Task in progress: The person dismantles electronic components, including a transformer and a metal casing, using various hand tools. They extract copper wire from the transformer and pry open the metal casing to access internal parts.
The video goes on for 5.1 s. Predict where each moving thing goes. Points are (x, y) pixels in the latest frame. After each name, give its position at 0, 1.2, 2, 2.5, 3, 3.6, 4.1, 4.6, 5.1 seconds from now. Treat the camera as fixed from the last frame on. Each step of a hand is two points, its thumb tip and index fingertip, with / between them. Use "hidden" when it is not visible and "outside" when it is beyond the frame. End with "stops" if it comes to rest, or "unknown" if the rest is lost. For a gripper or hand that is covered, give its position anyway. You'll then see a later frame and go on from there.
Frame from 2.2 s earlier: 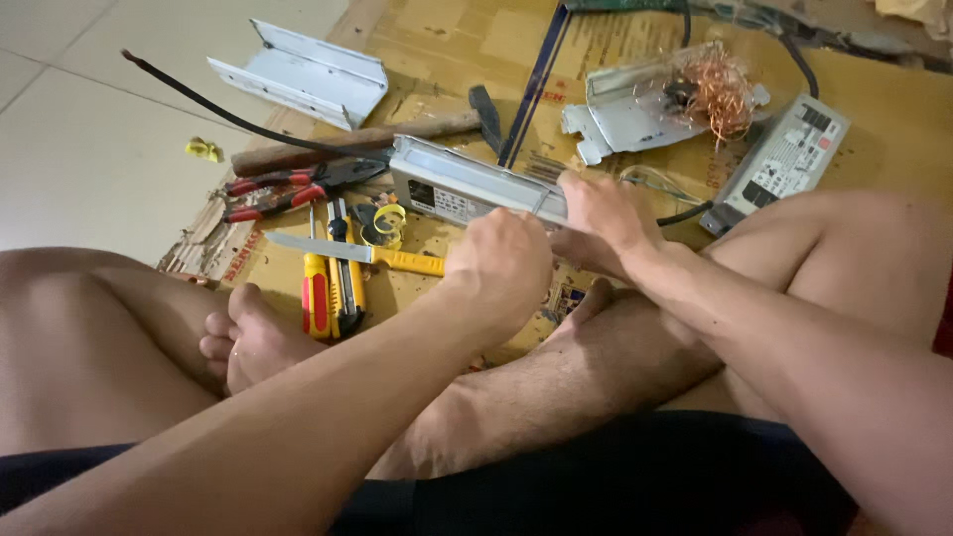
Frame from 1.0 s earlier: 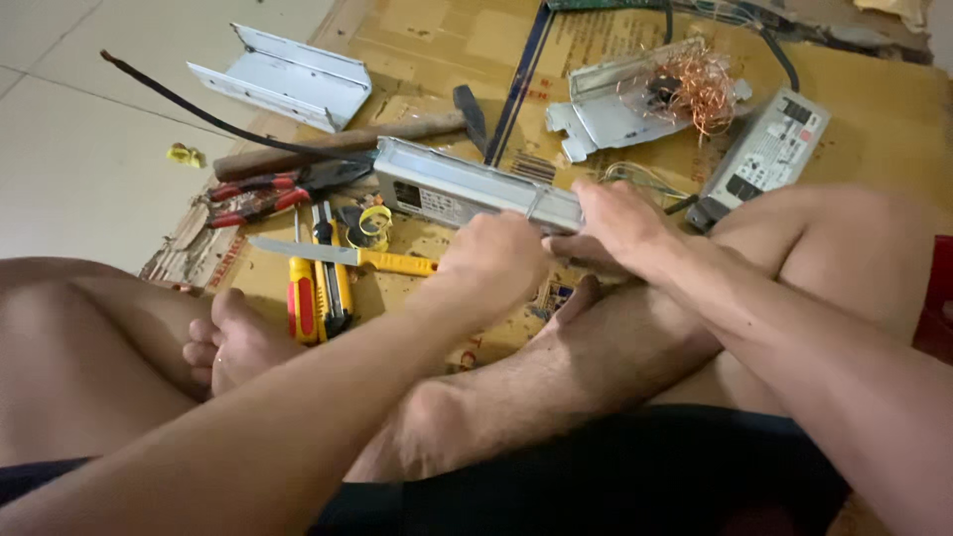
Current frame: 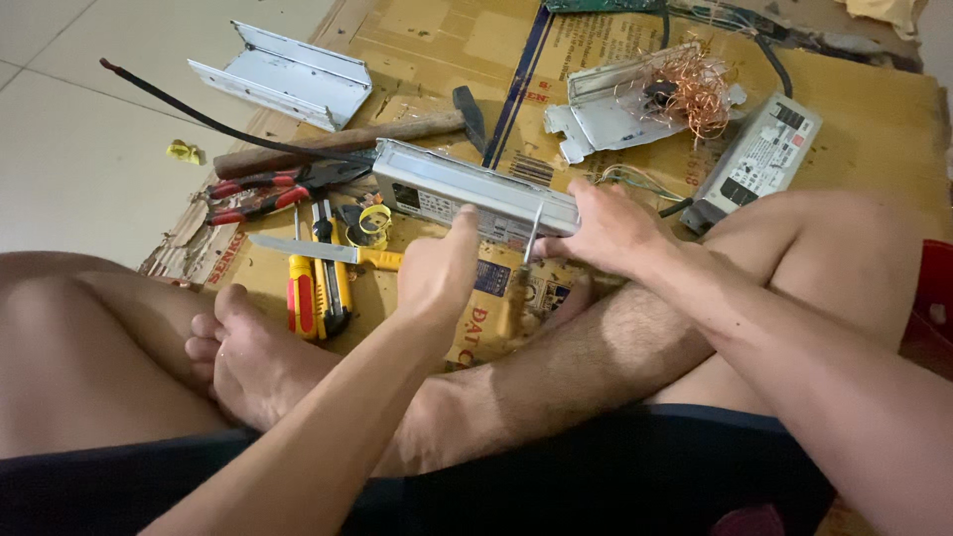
wooden-handled screwdriver: (524, 268) (499, 250) (528, 223) (535, 220) (545, 219) (530, 216) (528, 218) (536, 206) (544, 204)
left hand: (474, 214)/(467, 257) (499, 247)/(495, 255) (527, 226)/(512, 246) (556, 232)/(536, 264) (544, 214)/(556, 245) (518, 217)/(502, 246) (529, 232)/(521, 265) (540, 242)/(548, 265) (540, 225)/(556, 244)
right hand: (529, 251)/(566, 205) (564, 236)/(580, 225) (545, 240)/(573, 223) (548, 241)/(578, 220) (577, 197)/(578, 221) (549, 228)/(566, 228) (551, 240)/(572, 228) (548, 241)/(569, 221) (552, 240)/(572, 217)

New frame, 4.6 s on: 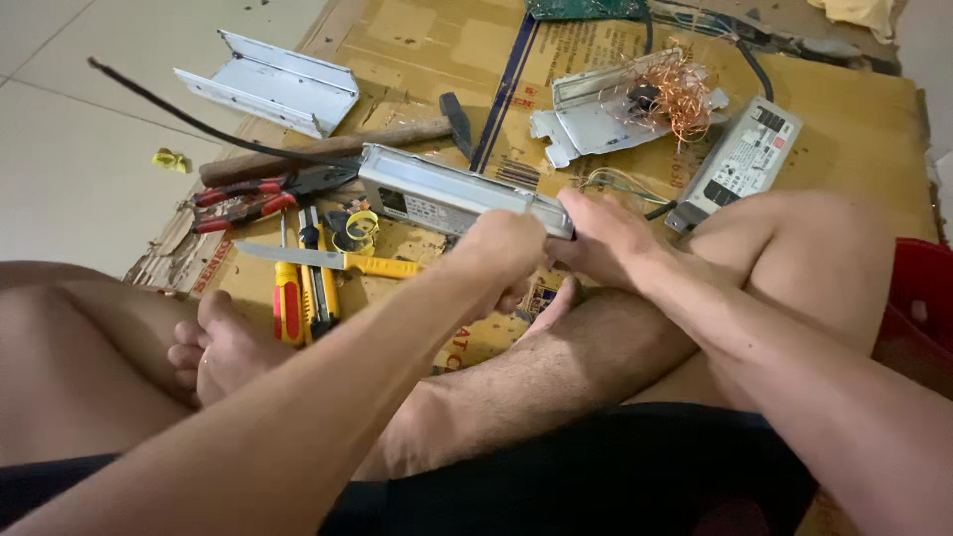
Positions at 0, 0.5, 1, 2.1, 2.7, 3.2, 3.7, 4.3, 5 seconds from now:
wooden-handled screwdriver: (523, 213) (530, 211) (536, 211) hidden hidden hidden (569, 215) (570, 212) (385, 246)
left hand: (527, 248)/(535, 270) (526, 231)/(543, 250) (537, 240)/(556, 252) (541, 220)/(554, 250) (555, 227)/(554, 245) (560, 232)/(565, 249) (569, 219)/(570, 240) (568, 214)/(569, 234) (395, 246)/(395, 256)
right hand: (536, 247)/(557, 227) (540, 246)/(560, 224) (564, 206)/(565, 229) (592, 210)/(590, 234) (597, 214)/(581, 224) (605, 218)/(584, 223) (555, 242)/(572, 217) (554, 243)/(574, 220) (478, 250)/(493, 200)

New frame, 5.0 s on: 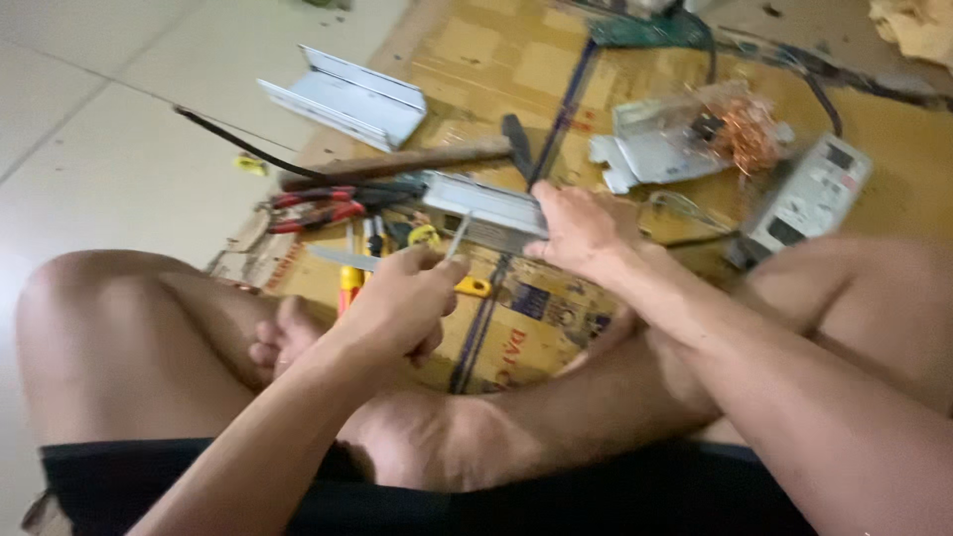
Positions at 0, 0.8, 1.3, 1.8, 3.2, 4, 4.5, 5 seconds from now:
silver metal power supply with long black cable: (521, 217) (516, 215) (516, 215) (519, 217) (584, 226) (544, 227) (539, 225) (523, 220)
wooden-handled screwdriver: (447, 261) (295, 251) (303, 246) (298, 245) (340, 263) (502, 138) (518, 128) (508, 130)
left hand: (459, 261)/(453, 270) (327, 245)/(325, 257) (331, 244)/(329, 256) (329, 238)/(328, 254) (345, 243)/(359, 258) (518, 152)/(500, 186) (502, 134)/(495, 155) (506, 129)/(500, 148)
right hand: (527, 266)/(545, 218) (484, 263)/(469, 249) (520, 254)/(499, 255) (587, 204)/(587, 248) (538, 216)/(593, 212) (503, 205)/(555, 172) (520, 211)/(552, 168) (502, 206)/(547, 156)

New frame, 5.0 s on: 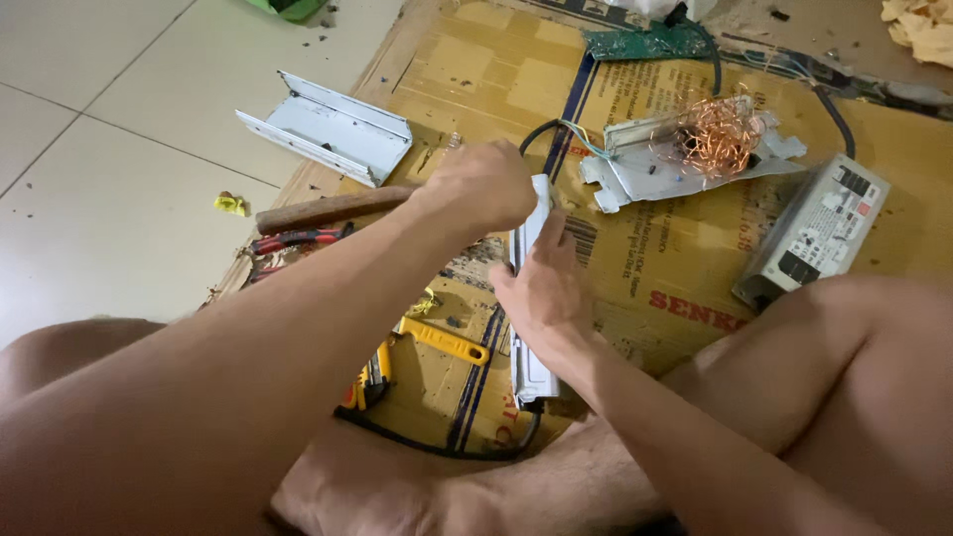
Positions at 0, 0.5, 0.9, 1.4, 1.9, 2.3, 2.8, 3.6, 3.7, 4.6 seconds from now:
silver metal power supply with long black cable: (533, 287) (528, 286) (532, 290) (525, 280) (529, 282) (534, 276) (554, 272) (573, 271) stops
wooden-handled screwdriver: (515, 189) (503, 190) (510, 185) (497, 182) (493, 183) (490, 184) (508, 191) (516, 164) (517, 165) (498, 175)
left hand: (513, 188)/(506, 204) (500, 204)/(497, 204) (491, 201)/(495, 214) (497, 210)/(490, 207) (499, 192)/(494, 203) (495, 202)/(504, 225) (507, 189)/(515, 201) (516, 170)/(520, 176) (521, 164)/(520, 172) (497, 175)/(499, 181)
right hand: (510, 271)/(557, 214) (506, 266)/(557, 216) (507, 272)/(554, 218) (499, 260)/(548, 211) (502, 262)/(544, 212) (499, 262)/(550, 205) (504, 247)/(556, 198) (549, 250)/(581, 185) (546, 254)/(573, 202) (543, 254)/(569, 205)

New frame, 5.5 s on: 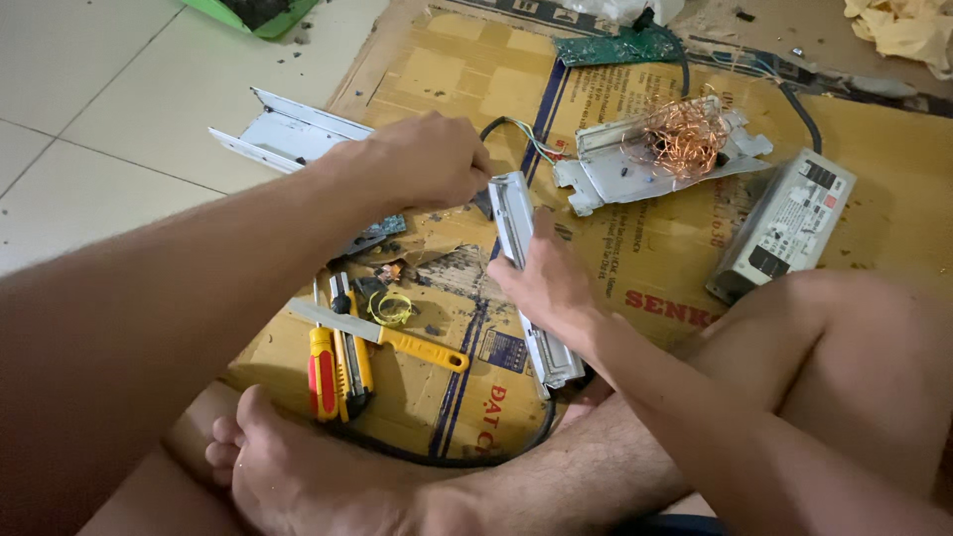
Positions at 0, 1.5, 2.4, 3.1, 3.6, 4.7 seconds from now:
wooden-handled screwdriver: (479, 177) (472, 175) (458, 188) (451, 191) (448, 198) (371, 313)
left hand: (471, 177)/(461, 207) (465, 178)/(477, 179) (464, 182)/(466, 208) (465, 169)/(477, 199) (457, 172)/(466, 205) (370, 323)/(376, 319)
right hand: (502, 275)/(522, 270) (505, 267)/(518, 236) (486, 269)/(525, 232) (499, 245)/(529, 241) (478, 282)/(516, 258) (482, 292)/(561, 226)

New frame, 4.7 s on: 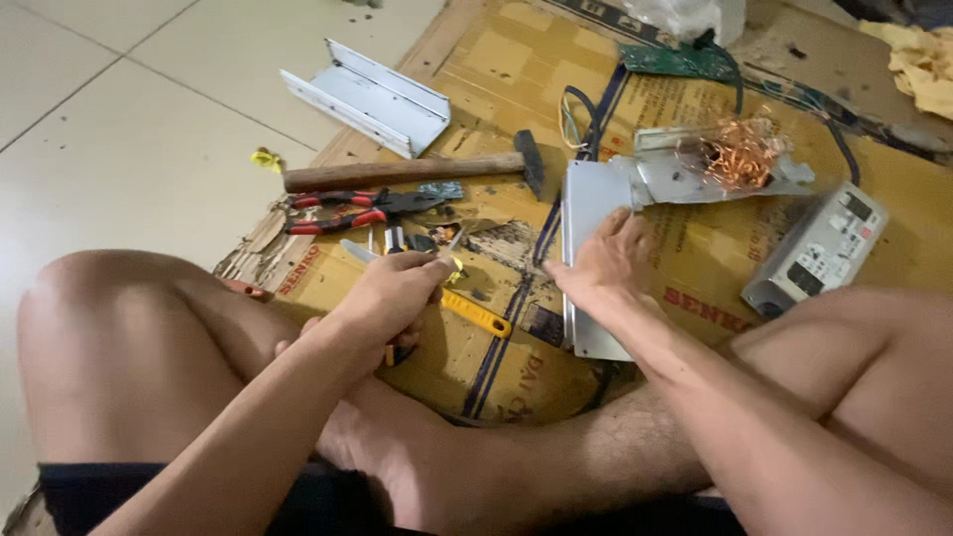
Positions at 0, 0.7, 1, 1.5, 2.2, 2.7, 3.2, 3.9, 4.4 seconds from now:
silver metal power supply with long black cable: (599, 259) (607, 252) (605, 255) (606, 246) (605, 255) (602, 248) (608, 240) (608, 240) (598, 246)
wooden-handled screwdriver: (444, 258) (459, 262) (548, 170) (556, 164) (567, 156) (559, 155) (571, 153) (572, 153) (547, 172)
left hand: (446, 265)/(444, 266) (474, 267)/(472, 272) (555, 180)/(553, 196) (563, 163)/(554, 156) (549, 179)/(546, 189) (553, 170)/(550, 187) (570, 164)/(570, 189) (571, 154)/(554, 187) (564, 153)/(567, 179)
right hand: (539, 261)/(624, 210) (576, 249)/(594, 234) (557, 227)/(607, 211) (571, 230)/(611, 224) (586, 241)/(606, 212) (580, 228)/(612, 218) (586, 214)/(620, 200) (569, 217)/(606, 227) (581, 221)/(621, 217)

